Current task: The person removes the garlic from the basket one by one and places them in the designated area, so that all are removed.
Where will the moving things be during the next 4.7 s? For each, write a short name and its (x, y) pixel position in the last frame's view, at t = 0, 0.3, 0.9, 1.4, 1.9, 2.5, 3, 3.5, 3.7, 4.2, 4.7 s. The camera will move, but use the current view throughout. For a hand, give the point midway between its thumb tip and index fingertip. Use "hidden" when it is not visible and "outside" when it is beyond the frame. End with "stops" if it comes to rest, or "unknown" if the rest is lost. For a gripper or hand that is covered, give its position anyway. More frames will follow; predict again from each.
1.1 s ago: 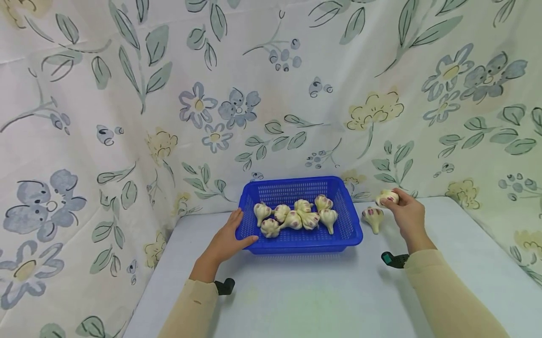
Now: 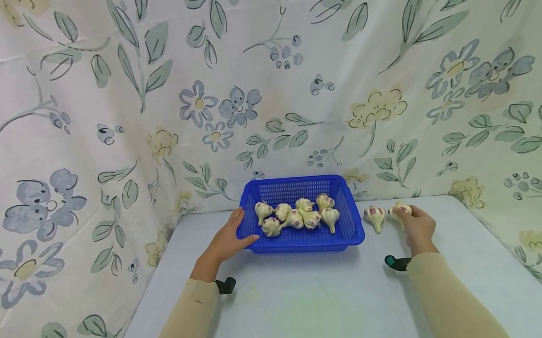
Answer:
right hand: (406, 206) (404, 207) (402, 209) (400, 209) (400, 209) (402, 204) (392, 190) (384, 187) (373, 184) (338, 186) (315, 195)

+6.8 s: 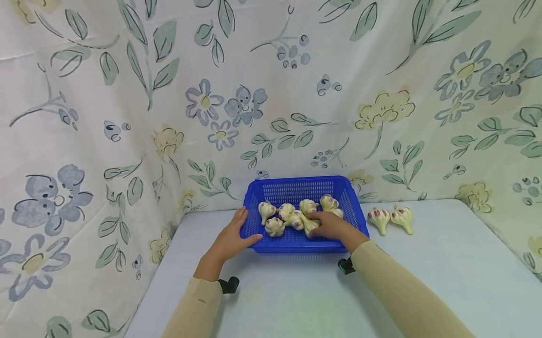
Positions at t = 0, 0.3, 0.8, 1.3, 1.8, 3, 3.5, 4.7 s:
white garlic bulb with purple streaks: (311, 226) (310, 228) (310, 228) (311, 226) (310, 223) (309, 215) (310, 210) (323, 196)
right hand: (307, 227) (306, 231) (305, 230) (306, 226) (307, 223) (306, 215) (307, 209) (322, 193)

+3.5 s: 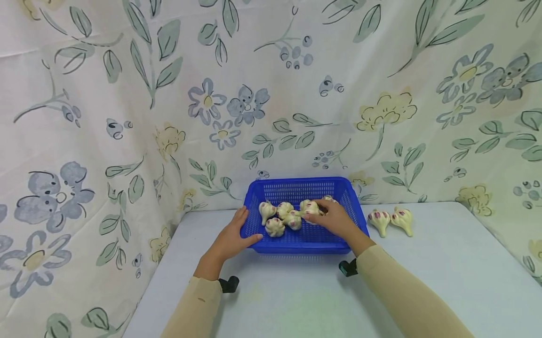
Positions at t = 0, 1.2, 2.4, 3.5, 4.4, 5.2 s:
white garlic bulb with purple streaks: (311, 210) (325, 197) (398, 197) (430, 215) (427, 221) (424, 221)
right hand: (308, 209) (324, 194) (399, 193) (433, 212) (430, 218) (427, 219)

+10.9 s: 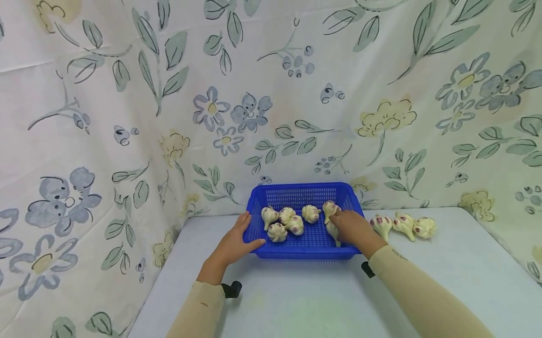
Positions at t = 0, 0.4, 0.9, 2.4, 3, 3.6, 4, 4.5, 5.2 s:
white garlic bulb: (333, 229) (332, 231) (331, 230) (328, 223) (329, 220) (330, 216) (341, 209) (369, 200) (425, 199)
right hand: (334, 230) (336, 235) (332, 232) (327, 224) (328, 220) (329, 217) (342, 211) (373, 200) (428, 201)

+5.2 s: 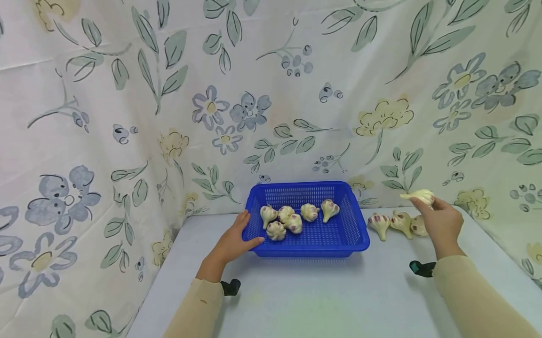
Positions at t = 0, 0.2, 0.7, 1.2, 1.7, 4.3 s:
white garlic bulb: (422, 197) (432, 201) (454, 218) (455, 225) (453, 227) (446, 225)
right hand: (425, 200) (434, 203) (453, 217) (453, 224) (453, 228) (453, 228)

